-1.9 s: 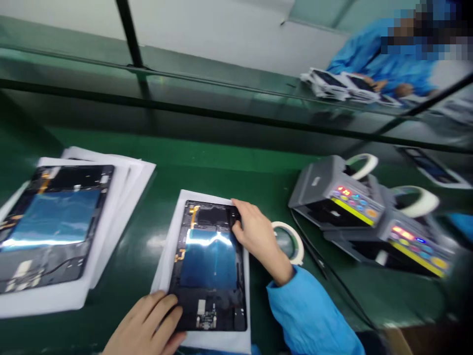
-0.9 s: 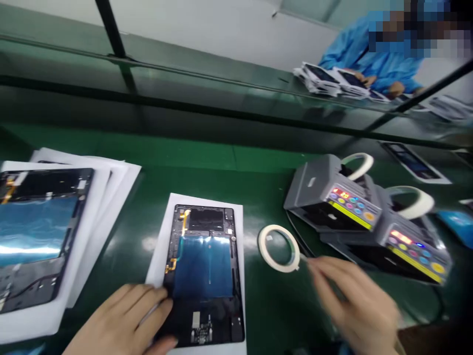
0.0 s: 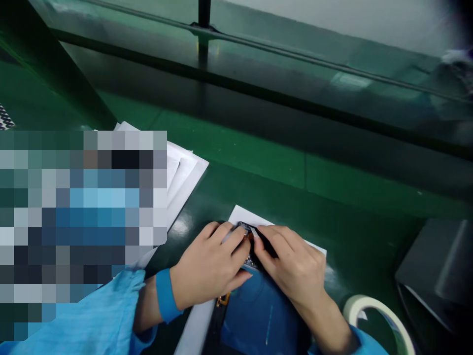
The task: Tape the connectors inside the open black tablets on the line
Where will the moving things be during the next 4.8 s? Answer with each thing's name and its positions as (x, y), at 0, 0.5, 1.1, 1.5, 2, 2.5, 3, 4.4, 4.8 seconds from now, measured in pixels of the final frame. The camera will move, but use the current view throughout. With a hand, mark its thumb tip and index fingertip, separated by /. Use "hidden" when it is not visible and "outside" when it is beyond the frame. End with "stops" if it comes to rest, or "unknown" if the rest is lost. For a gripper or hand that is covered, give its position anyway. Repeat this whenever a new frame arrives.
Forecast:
open black tablet with blue film: (259, 306) (258, 305) (261, 311) (270, 330) (267, 314) (266, 310) (273, 321) (292, 330) (288, 332)
left hand: (251, 274)/(249, 242) (250, 273)/(248, 242) (247, 268)/(247, 242) (250, 263)/(253, 234) (250, 260)/(252, 232) (250, 256)/(251, 230) (253, 261)/(257, 238) (321, 289)/(310, 290) (315, 284)/(309, 287)
right hand: (260, 235)/(259, 229) (257, 237)/(255, 231) (255, 244)/(249, 232) (279, 315)/(270, 286) outside outside outside (335, 297)/(315, 270) (330, 299)/(314, 273)

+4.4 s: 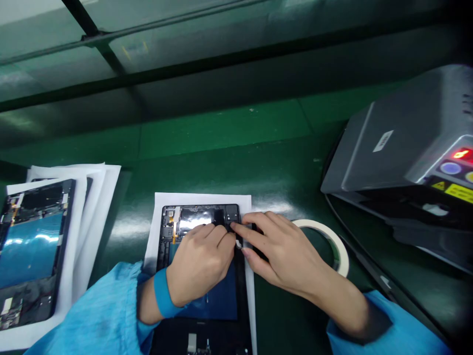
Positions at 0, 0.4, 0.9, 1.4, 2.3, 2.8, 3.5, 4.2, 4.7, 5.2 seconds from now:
open black tablet with blue film: (203, 288) (202, 291) (201, 290) (199, 294) (199, 294) (198, 291) (197, 291) (197, 291) (198, 295) (192, 305)
left hand: (230, 242)/(231, 246) (227, 240)/(231, 244) (223, 234)/(225, 241) (223, 235)/(224, 241) (223, 234)/(224, 239) (222, 234)/(221, 241) (222, 233)/(221, 241) (221, 233)/(221, 240) (221, 234)/(221, 242) (124, 287)/(136, 259)
right hand: (245, 244)/(233, 227) (242, 247)/(233, 229) (241, 253)/(233, 234) (239, 257)/(230, 237) (240, 253)/(232, 237) (236, 232)/(236, 227) (235, 231)/(236, 228) (235, 232)/(233, 231) (234, 244)/(230, 237) (244, 296)/(238, 273)

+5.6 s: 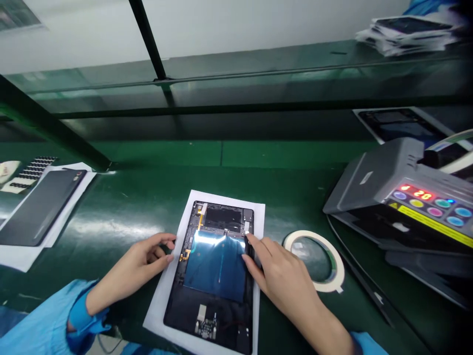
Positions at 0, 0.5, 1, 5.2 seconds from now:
left hand: (175, 252)/(178, 239) (178, 243)/(183, 234) (177, 246)/(176, 239) (182, 327)/(177, 327)
right hand: (249, 253)/(249, 237) (248, 247)/(248, 230) (247, 249)/(249, 230) (318, 311)/(308, 291)

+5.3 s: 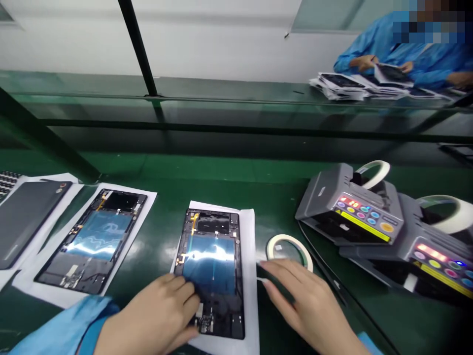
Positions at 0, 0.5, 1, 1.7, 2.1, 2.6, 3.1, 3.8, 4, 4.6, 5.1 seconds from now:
open black tablet with blue film: (210, 270) (208, 270) (202, 264) (199, 255) (200, 255) (199, 257) (200, 269) (208, 263) stops
small strip of white tape: (262, 279) (231, 226) (197, 211) (190, 211) (189, 211) (187, 214) (192, 212) (199, 208) stops
left hand: (191, 330)/(188, 318) (196, 234)/(196, 222) (193, 240)/(197, 223) (196, 240)/(197, 223) (196, 240)/(197, 224) (195, 241)/(195, 227) (193, 240)/(195, 219) (201, 236)/(199, 212) stops
right hand: (268, 278)/(260, 266) (241, 231)/(236, 225) (210, 218)/(208, 211) (203, 216)/(201, 210) (202, 216)/(201, 211) (199, 219)/(197, 218) (204, 228)/(197, 219) (358, 278)/(370, 267) (385, 281)/(404, 273) (335, 241)/(342, 230) (341, 234)/(345, 225)

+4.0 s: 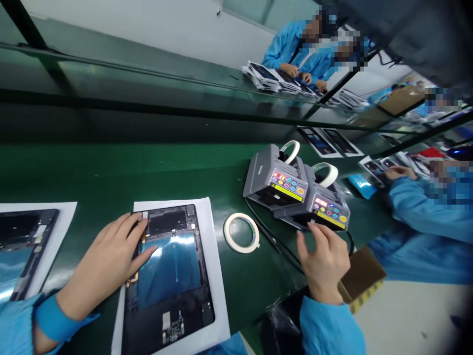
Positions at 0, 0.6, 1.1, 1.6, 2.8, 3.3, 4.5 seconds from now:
small piece of white tape: (276, 196) (276, 197) (275, 199) (218, 228) hidden hidden hidden
left hand: (155, 250)/(147, 222) (155, 247)/(148, 222) (155, 248)/(148, 222) (158, 247)/(156, 229) (190, 230)/(190, 234) stops
right hand: (302, 234)/(311, 225) (272, 214)/(276, 203) (275, 207)/(277, 199) (227, 232)/(222, 229) (200, 238)/(195, 225) (198, 239)/(194, 226) (200, 241)/(195, 231)

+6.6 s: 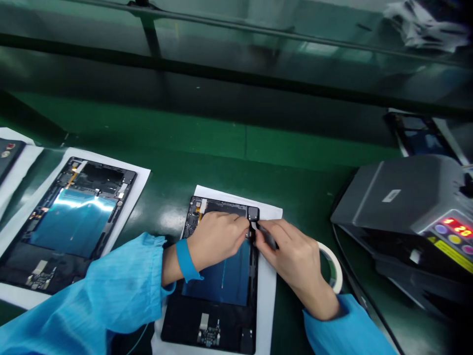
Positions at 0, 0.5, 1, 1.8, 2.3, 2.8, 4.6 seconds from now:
open black tablet with blue film: (214, 273) (216, 271) (216, 270) (215, 282) (228, 288) (214, 299) (390, 145)
white protective sheet: (220, 273) (220, 273) (220, 273) (220, 273) (220, 273) (217, 284) (396, 153)
left hand: (245, 230)/(239, 234) (247, 229)/(240, 234) (246, 228)/(241, 232) (244, 235)/(243, 235) (155, 282)/(165, 253) (195, 268)/(189, 252) (322, 221)/(318, 213)
right hand: (261, 230)/(260, 225) (261, 228)/(259, 224) (258, 229)/(257, 224) (253, 253)/(255, 225) (258, 253)/(254, 235) (255, 257)/(256, 229) (261, 251)/(257, 232)

